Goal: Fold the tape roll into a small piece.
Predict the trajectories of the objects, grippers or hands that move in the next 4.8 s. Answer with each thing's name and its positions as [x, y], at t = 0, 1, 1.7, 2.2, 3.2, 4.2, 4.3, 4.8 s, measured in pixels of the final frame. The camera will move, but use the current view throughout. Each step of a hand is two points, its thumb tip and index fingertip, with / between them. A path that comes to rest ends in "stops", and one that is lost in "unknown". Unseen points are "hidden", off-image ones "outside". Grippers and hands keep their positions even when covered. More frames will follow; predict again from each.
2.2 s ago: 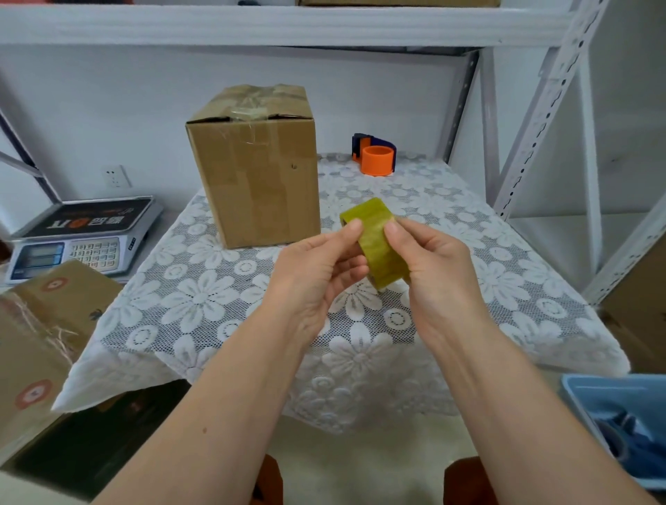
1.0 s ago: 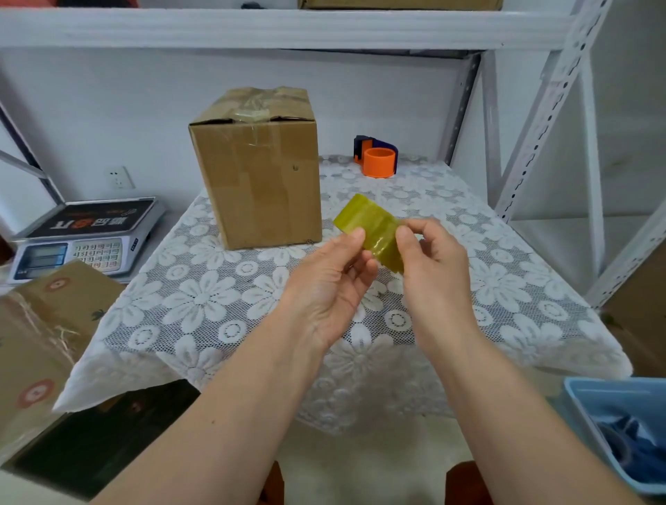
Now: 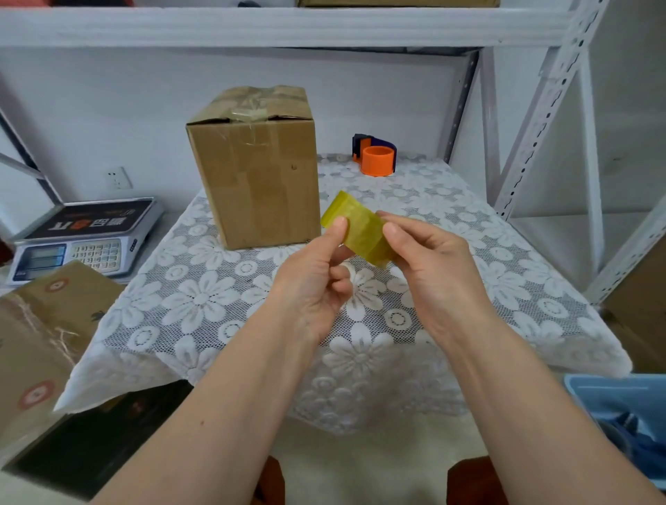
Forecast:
yellow tape roll: [359, 228] [367, 253] [366, 249] [378, 233] [379, 238] [378, 233] stops
left hand: [351, 219]/[348, 239] [384, 274]/[375, 233] [382, 272]/[372, 227] [367, 253]/[379, 241] [393, 252]/[386, 240] [389, 247]/[381, 241] [389, 248]/[383, 241] [382, 261]/[378, 245]
right hand: [382, 230]/[376, 216] [377, 233]/[374, 235] [382, 219]/[369, 223] [379, 235]/[387, 231] [390, 223]/[397, 255] [387, 223]/[390, 260] [389, 222]/[393, 259] [383, 226]/[377, 259]

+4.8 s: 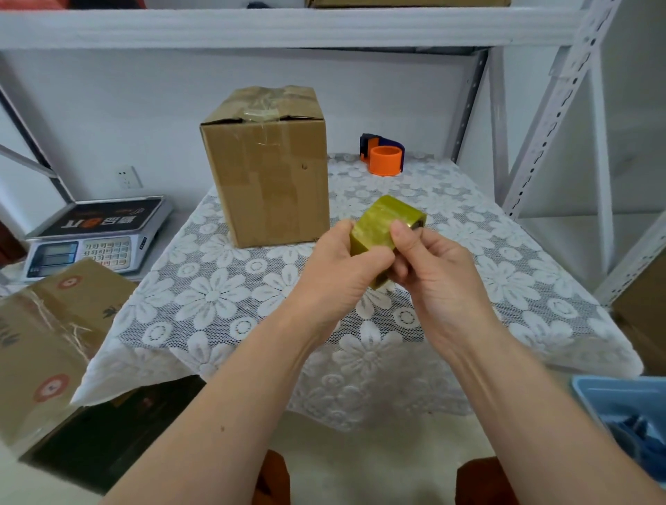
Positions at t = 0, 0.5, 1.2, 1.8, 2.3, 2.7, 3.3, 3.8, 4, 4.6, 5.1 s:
left hand: [393, 259]/[388, 244] [380, 254]/[391, 239] [396, 255]/[399, 247] [399, 244]/[399, 250] [394, 248]/[396, 234] [399, 242]/[395, 238] [394, 236]/[391, 241] [397, 236]/[394, 237] [393, 246]/[400, 235] [400, 249]/[406, 241] [381, 225]/[384, 228]
right hand: [395, 225]/[387, 257] [396, 220]/[394, 259] [394, 220]/[399, 258] [395, 220]/[396, 254] [401, 215]/[405, 256] [400, 218]/[401, 252] [402, 218]/[404, 255] [399, 215]/[404, 251] [403, 214]/[410, 253] [402, 216]/[408, 256] [412, 212]/[416, 247]

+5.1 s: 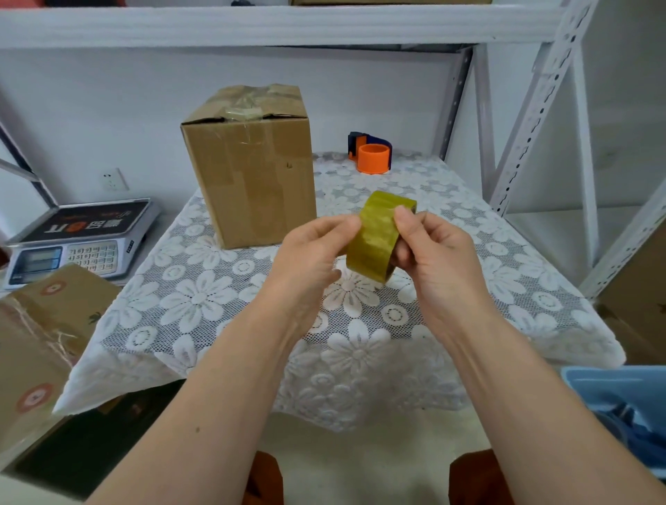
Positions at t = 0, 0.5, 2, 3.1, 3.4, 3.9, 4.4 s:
yellow tape roll: [378, 234] [389, 211] [378, 229] [348, 206] [351, 204] [350, 208] [344, 223]
left hand: [366, 222]/[369, 226] [395, 240]/[371, 237] [373, 246]/[373, 215] [375, 242]/[362, 238] [374, 246]/[361, 244] [384, 247]/[370, 242] [358, 218]/[360, 228]
right hand: [396, 208]/[400, 244] [396, 218]/[391, 238] [392, 221]/[388, 239] [384, 221]/[376, 237] [382, 221]/[379, 236] [380, 223]/[385, 226] [372, 224]/[380, 236]

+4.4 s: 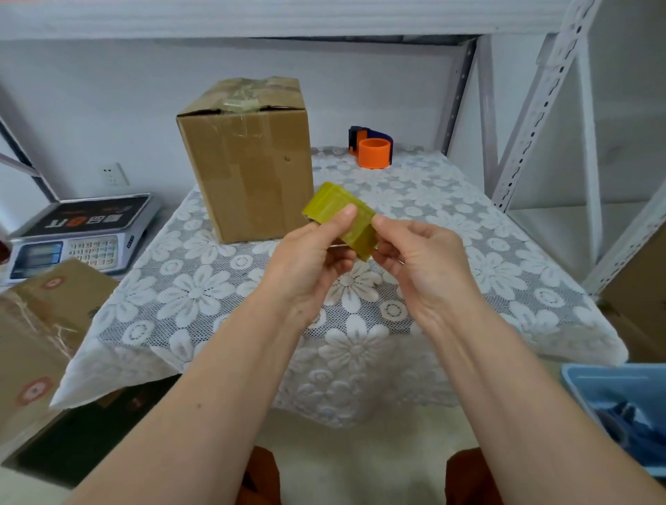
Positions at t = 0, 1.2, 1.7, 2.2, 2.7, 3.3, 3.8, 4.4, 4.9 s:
yellow tape roll: [342, 218] [350, 208] [349, 213] [339, 212] [345, 204] [345, 206] [344, 208] [349, 203] [349, 204]
left hand: [357, 213]/[359, 223] [357, 207]/[374, 224] [351, 208]/[354, 225] [350, 212]/[359, 222] [370, 219]/[372, 223] [360, 211]/[366, 219] [353, 208]/[361, 220] [366, 209]/[373, 225] [362, 207]/[370, 223]
right hand: [371, 219]/[379, 231] [376, 218]/[383, 225] [369, 224]/[373, 233] [367, 227]/[380, 223] [376, 217]/[382, 217] [375, 224]/[369, 241] [375, 221]/[375, 230] [373, 220]/[377, 226] [377, 223]/[369, 238]

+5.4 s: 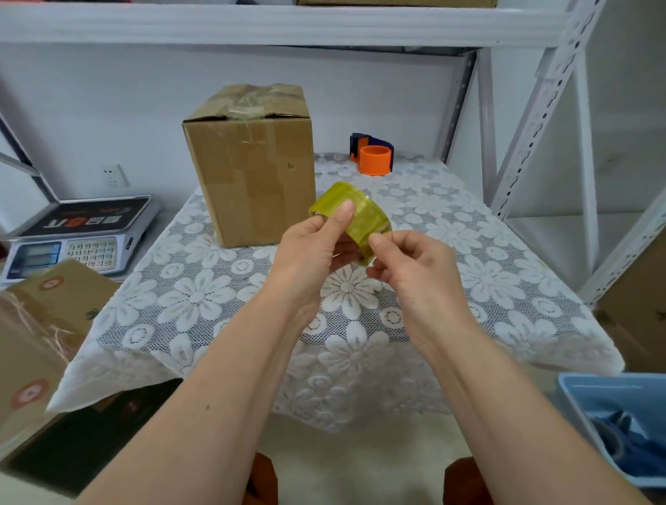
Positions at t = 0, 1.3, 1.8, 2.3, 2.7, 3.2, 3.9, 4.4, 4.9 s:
yellow tape roll: [352, 217] [368, 257] [371, 268] [373, 267] [377, 271] [368, 270] [370, 263] [366, 252] [370, 254]
left hand: [354, 206]/[365, 224] [364, 247]/[375, 249] [371, 245]/[372, 227] [380, 255]/[374, 215] [380, 257]/[376, 230] [371, 249]/[367, 231] [375, 242]/[372, 222] [368, 235]/[365, 222] [372, 239]/[369, 233]
right hand: [370, 236]/[368, 248] [379, 229]/[379, 226] [386, 227]/[381, 231] [380, 235]/[377, 230] [387, 229]/[382, 235] [380, 232]/[372, 236] [376, 240]/[374, 222] [376, 230]/[415, 175] [380, 230]/[383, 226]

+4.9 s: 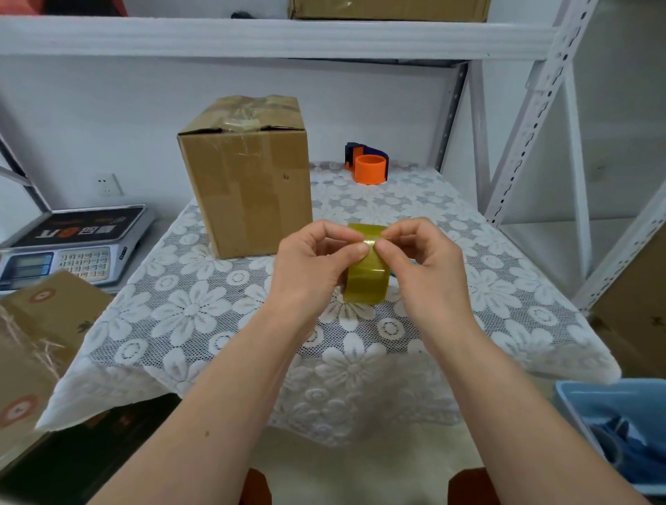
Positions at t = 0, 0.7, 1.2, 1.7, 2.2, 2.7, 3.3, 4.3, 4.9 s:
yellow tape roll: [366, 264] [364, 264] [374, 264] [376, 261] [375, 264] [378, 264] [377, 266] [378, 265] [358, 253]
left hand: [368, 250]/[365, 244] [367, 255]/[361, 238] [370, 248]/[371, 243] [364, 236]/[367, 243] [370, 237]/[367, 242] [370, 241]/[365, 245] [370, 245]/[365, 251] [364, 252]/[368, 253] [343, 228]/[356, 235]
right hand: [376, 241]/[379, 237] [381, 236]/[378, 241] [382, 247]/[385, 236] [381, 240]/[386, 228] [386, 233]/[380, 242] [389, 233]/[382, 241] [380, 238]/[389, 248] [375, 238]/[412, 226] [380, 242]/[385, 219]

